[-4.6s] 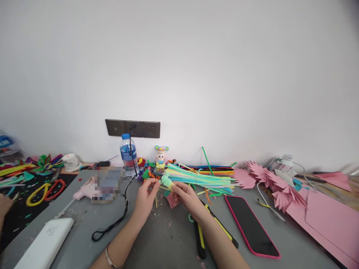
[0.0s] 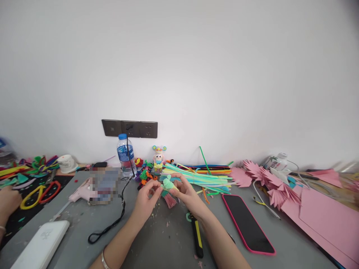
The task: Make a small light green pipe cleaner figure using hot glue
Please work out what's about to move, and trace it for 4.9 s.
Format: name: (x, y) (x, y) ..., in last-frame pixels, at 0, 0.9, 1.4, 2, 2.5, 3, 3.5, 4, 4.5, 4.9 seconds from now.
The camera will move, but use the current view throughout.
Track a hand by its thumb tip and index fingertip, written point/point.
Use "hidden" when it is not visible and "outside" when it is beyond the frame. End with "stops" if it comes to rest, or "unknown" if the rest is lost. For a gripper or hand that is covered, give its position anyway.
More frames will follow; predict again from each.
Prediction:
light green and yellow pipe cleaner figure: (169, 185) (169, 182) (170, 182) (173, 180) (172, 179) (174, 178) (180, 175) (181, 174) (188, 174) (182, 177)
pink and teal pipe cleaner roll: (169, 200) (169, 200) (169, 200) (169, 197) (163, 194) (162, 195) (162, 193) (168, 190) (162, 190) (161, 199)
left hand: (162, 187)/(162, 191) (166, 190)/(167, 187) (167, 192)/(168, 188) (168, 203)/(169, 187) (167, 197)/(162, 180) (167, 199)/(166, 191) (160, 191)/(164, 191) (166, 193)/(166, 190) (165, 193)/(167, 197) (172, 200)/(160, 204)
right hand: (172, 188)/(171, 177) (169, 187)/(172, 186) (169, 186)/(172, 189) (172, 184)/(177, 186) (173, 183)/(177, 185) (176, 181)/(178, 184) (180, 177)/(183, 181) (182, 176)/(179, 179) (191, 176)/(188, 180) (185, 180)/(181, 179)

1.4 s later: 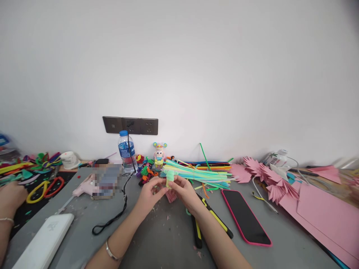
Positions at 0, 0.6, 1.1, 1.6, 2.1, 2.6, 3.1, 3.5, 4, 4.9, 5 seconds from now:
light green and yellow pipe cleaner figure: (170, 178) (173, 176) (172, 174) (174, 174) (180, 171) (181, 170) (188, 169) (183, 172) (172, 180) (172, 186) (170, 187)
pink and teal pipe cleaner roll: (171, 196) (169, 192) (164, 189) (163, 191) (162, 188) (168, 185) (162, 185) (161, 194) (160, 194) (162, 198) (161, 197)
left hand: (168, 187)/(169, 184) (168, 198)/(169, 183) (167, 192)/(163, 176) (167, 194)/(166, 186) (161, 187)/(165, 186) (166, 188)/(166, 185) (165, 188)/(167, 192) (173, 195)/(161, 198) (173, 195)/(159, 199) (175, 197)/(167, 204) (173, 195)/(166, 201)
right hand: (170, 181)/(172, 184) (172, 179)/(178, 181) (174, 178)/(177, 181) (176, 176)/(178, 180) (180, 173)/(183, 177) (183, 172)/(179, 174) (191, 171)/(188, 175) (185, 175)/(181, 174) (173, 185)/(170, 180) (171, 195)/(167, 185) (169, 196)/(167, 187)

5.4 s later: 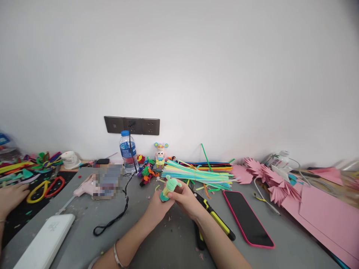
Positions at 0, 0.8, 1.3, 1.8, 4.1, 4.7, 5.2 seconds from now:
light green and yellow pipe cleaner figure: (170, 187) (171, 183) (181, 171) (171, 185) (168, 192) stops
pink and teal pipe cleaner roll: (164, 197) (167, 195) (167, 189) (154, 189) hidden hidden (155, 177)
pink hot glue gun: (86, 188) (86, 188) (86, 188) (86, 188) (84, 190) (93, 157) (185, 183)
left hand: (176, 196)/(172, 200) (184, 198)/(178, 197) (176, 192)/(173, 196) (168, 189)/(162, 195) unknown
right hand: (167, 195)/(168, 187) (170, 191)/(168, 188) (181, 175)/(177, 176) (171, 190)/(174, 192) (85, 188)/(86, 183) (83, 168)/(87, 164) (181, 191)/(174, 188)

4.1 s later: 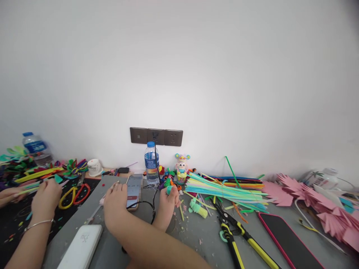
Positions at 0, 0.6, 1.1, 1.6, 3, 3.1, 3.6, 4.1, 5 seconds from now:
pink and teal pipe cleaner roll: hidden hidden (180, 190) (187, 194) (185, 194) stops
pink hot glue gun: (107, 199) (121, 167) (222, 202) (224, 211) (217, 212) (216, 212) (216, 213) (214, 216) (216, 214)
right hand: (110, 197)/(110, 191) (117, 178)/(119, 173) (222, 211)/(210, 206) (224, 214)/(213, 221) (214, 221)/(205, 228) (212, 221)/(206, 232) (212, 222)/(208, 233) (210, 226)/(212, 240) (211, 222)/(214, 240)

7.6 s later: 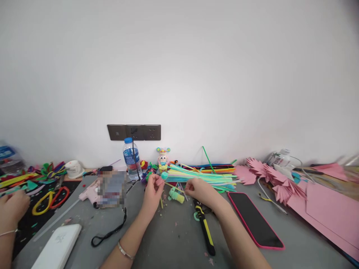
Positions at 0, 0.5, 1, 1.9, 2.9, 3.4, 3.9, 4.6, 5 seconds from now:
light green and yellow pipe cleaner figure: (176, 196) (175, 197) (183, 183) (184, 170) (181, 174) stops
pink and teal pipe cleaner roll: (162, 179) (163, 181) (163, 178) (172, 186) stops
left hand: (165, 182)/(161, 181) (167, 184)/(162, 183) (166, 182)/(163, 180) (174, 191)/(171, 188) (174, 192)/(174, 190) (174, 192)/(174, 189) (174, 192)/(174, 190) (172, 190)/(171, 187) (171, 190)/(171, 187)
right hand: (188, 192)/(187, 195) (180, 201)/(181, 201) (187, 189)/(188, 189) (182, 176)/(183, 178) (178, 180)/(178, 180) (178, 181)/(177, 180) (178, 181)/(177, 180) (184, 178)/(182, 169) (183, 179)/(182, 168)

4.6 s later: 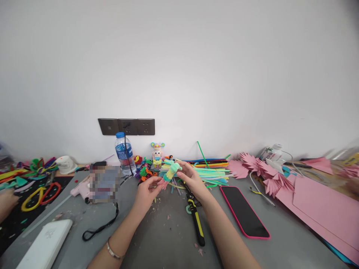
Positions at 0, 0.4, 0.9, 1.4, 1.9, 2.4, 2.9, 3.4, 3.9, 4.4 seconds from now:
right hand: (177, 173)/(175, 164) (175, 173)/(175, 163) (176, 172)/(175, 170) (176, 175)/(176, 171) (175, 177)/(177, 172) (175, 174)/(175, 164) (172, 176)/(172, 171) (172, 175)/(176, 166) (173, 175)/(176, 164) (173, 177)/(175, 162)

